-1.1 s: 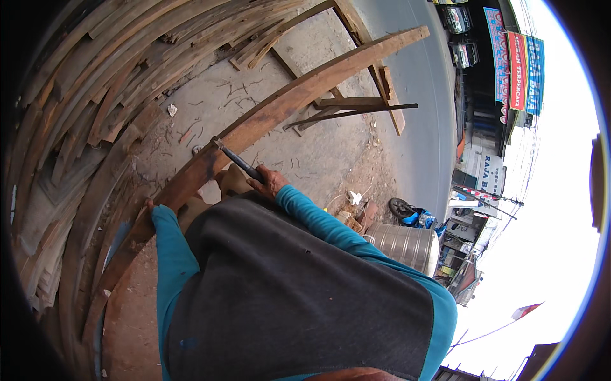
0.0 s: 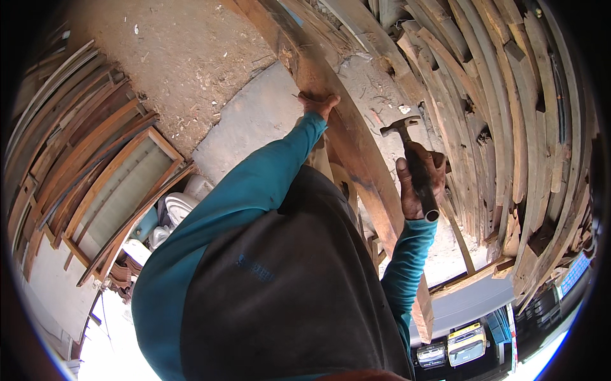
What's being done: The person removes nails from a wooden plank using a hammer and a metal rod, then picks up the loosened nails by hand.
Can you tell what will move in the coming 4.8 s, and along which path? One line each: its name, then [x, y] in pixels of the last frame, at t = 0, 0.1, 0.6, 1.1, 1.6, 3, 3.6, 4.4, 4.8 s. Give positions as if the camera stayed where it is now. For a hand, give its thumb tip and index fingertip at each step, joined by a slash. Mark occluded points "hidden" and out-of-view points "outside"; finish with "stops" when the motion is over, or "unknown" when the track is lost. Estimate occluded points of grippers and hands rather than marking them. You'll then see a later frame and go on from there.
claw hammer with dark metal handle: [413, 160] [422, 136] [349, 36] [312, 42] [297, 36] [326, 58] [287, 39] [422, 225] [404, 284]
long brown wooden plank: [349, 138] [344, 135] [321, 106] [321, 107] [316, 95] [321, 105] [322, 113] [345, 105] [350, 117]
left hand: [337, 96]/[303, 92] [335, 100]/[303, 94] [324, 119]/[308, 105] [322, 123]/[307, 104] [340, 132]/[317, 119] [336, 134]/[319, 116] [336, 135]/[322, 123] [350, 141]/[354, 118] [386, 165]/[379, 166]
right hand: [398, 161]/[415, 144] [417, 134]/[425, 124] [359, 4]/[359, 23] [327, 31]/[321, 36] outside/[335, 23] [386, 28]/[378, 49] outside/[339, 13] [467, 268]/[450, 270] [417, 336]/[403, 328]

